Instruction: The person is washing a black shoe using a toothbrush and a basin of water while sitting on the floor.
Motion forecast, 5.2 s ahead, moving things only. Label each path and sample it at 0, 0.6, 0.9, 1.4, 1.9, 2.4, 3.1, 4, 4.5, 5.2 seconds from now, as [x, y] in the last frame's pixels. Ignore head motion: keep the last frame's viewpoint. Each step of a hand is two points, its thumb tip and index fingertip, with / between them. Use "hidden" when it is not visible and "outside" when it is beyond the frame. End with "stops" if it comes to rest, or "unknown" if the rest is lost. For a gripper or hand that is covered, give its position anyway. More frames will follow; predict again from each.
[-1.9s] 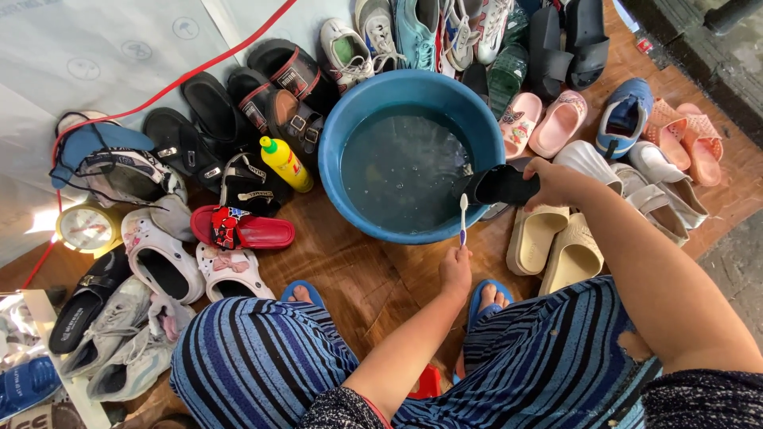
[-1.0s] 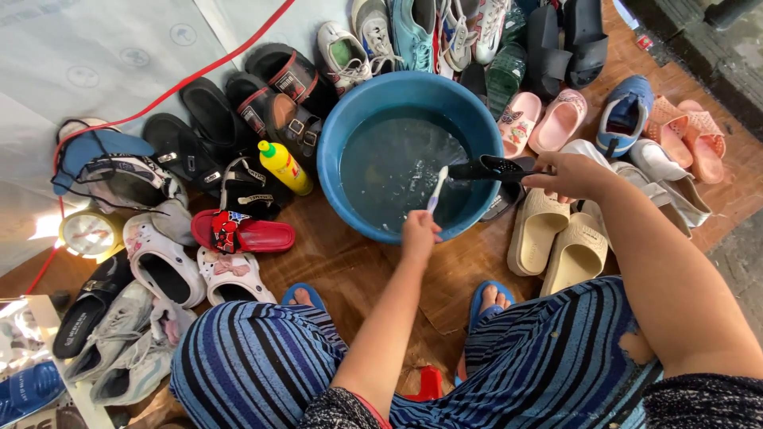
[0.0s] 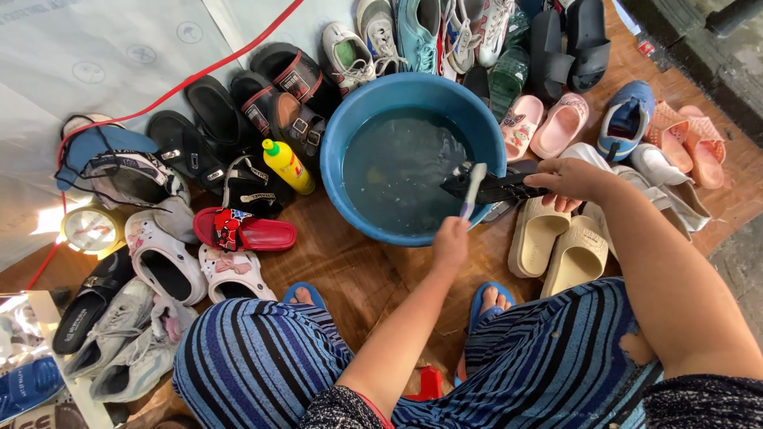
black slide sandal: [494, 187] [492, 188] [493, 190] [506, 195] [514, 199] stops
white and purple toothbrush: [471, 194] [452, 200] [458, 209] [470, 219] [487, 226] [486, 232] [489, 235] [483, 219] [467, 214] [427, 184]
left hand: [465, 222]/[467, 226] [450, 226]/[455, 231] [457, 234]/[468, 239] [467, 246]/[474, 253] [480, 254]/[489, 261] [483, 261]/[493, 269] [489, 265]/[500, 270] [472, 244]/[479, 252] [456, 237]/[460, 241] [405, 198]/[406, 200]
right hand: [530, 180]/[539, 186] [534, 185]/[539, 183] [536, 187]/[539, 183] [536, 198]/[541, 182] [563, 193]/[554, 173] [562, 192]/[553, 187] [560, 193]/[553, 191] [562, 202]/[560, 188] stops

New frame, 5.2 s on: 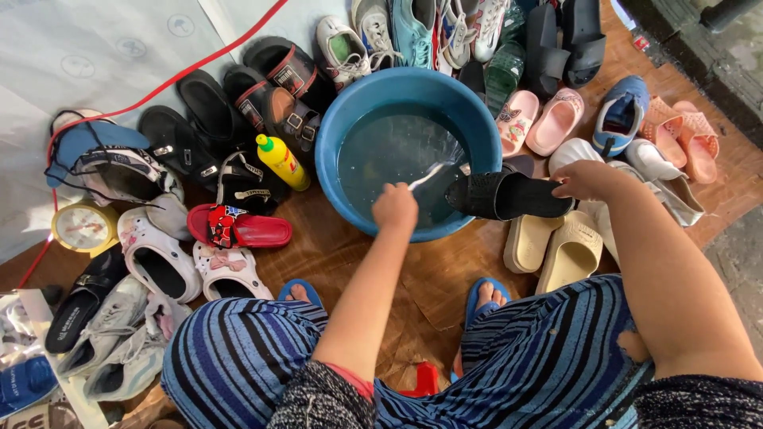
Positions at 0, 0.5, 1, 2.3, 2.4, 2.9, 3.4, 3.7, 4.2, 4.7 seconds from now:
black slide sandal: [509, 195] [506, 194] [501, 192] [494, 199] [496, 199] [499, 198] [499, 198] [495, 201] [507, 201] [514, 210]
white and purple toothbrush: [423, 179] [407, 195] [507, 203] [493, 208] [516, 215] [526, 230] [502, 222] [479, 220] [461, 185] [454, 221]
left hand: [402, 193]/[402, 195] [385, 207]/[389, 213] [491, 230]/[487, 235] [484, 234]/[489, 242] [511, 246]/[508, 254] [520, 263]/[515, 266] [495, 247]/[505, 257] [477, 236]/[486, 242] [457, 213]/[460, 216] [442, 229]/[436, 235]
right hand: [558, 194]/[555, 183] [548, 193]/[549, 179] [539, 184]/[540, 173] [538, 193]/[535, 185] [541, 193]/[537, 185] [545, 192]/[539, 182] [540, 197]/[539, 184] [536, 208]/[532, 190] [559, 203]/[552, 190] [569, 203]/[557, 192]

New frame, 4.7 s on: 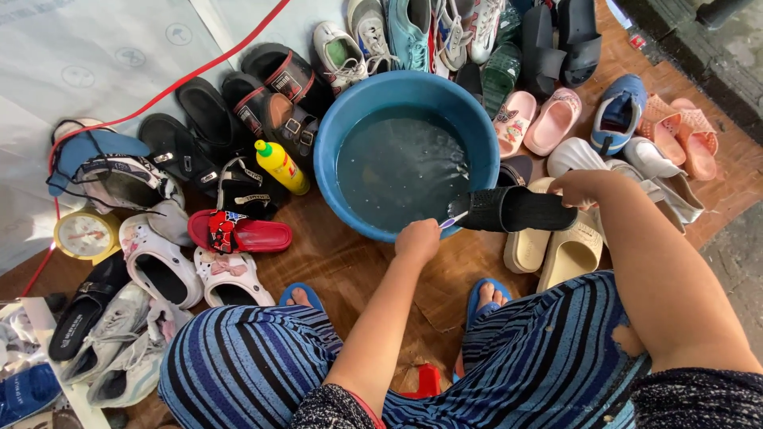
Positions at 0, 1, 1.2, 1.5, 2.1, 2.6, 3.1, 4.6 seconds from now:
black slide sandal: [511, 210] [505, 207] [505, 207] [504, 207] [503, 205] [506, 204] [506, 199] [496, 197]
white and purple toothbrush: [451, 222] [426, 211] [440, 216] [409, 195] [427, 194] [454, 213] [467, 214] [454, 202]
left hand: [439, 231]/[434, 236] [412, 223]/[408, 234] [424, 227]/[419, 236] [396, 213]/[394, 218] [409, 217]/[410, 217] [445, 234]/[445, 242] [457, 238]/[454, 244] [443, 221]/[441, 232]
right hand: [565, 202]/[553, 191] [556, 203]/[551, 193] [556, 204]/[551, 192] [555, 204]/[551, 193] [554, 198]/[555, 192] [548, 203]/[554, 196] [554, 206]/[557, 188] [543, 201]/[537, 173]

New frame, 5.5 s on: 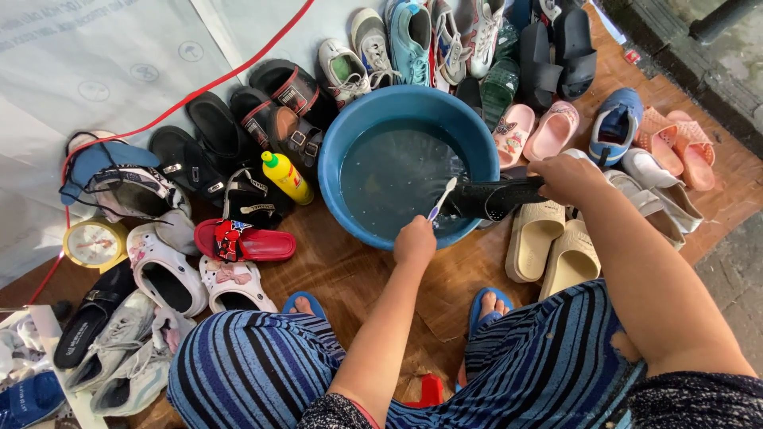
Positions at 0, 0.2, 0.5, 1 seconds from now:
white and purple toothbrush: [439, 204] [474, 203] [439, 204] [439, 206]
left hand: [427, 224]/[426, 233] [460, 223]/[454, 234] [426, 221]/[425, 233] [428, 226]/[428, 237]

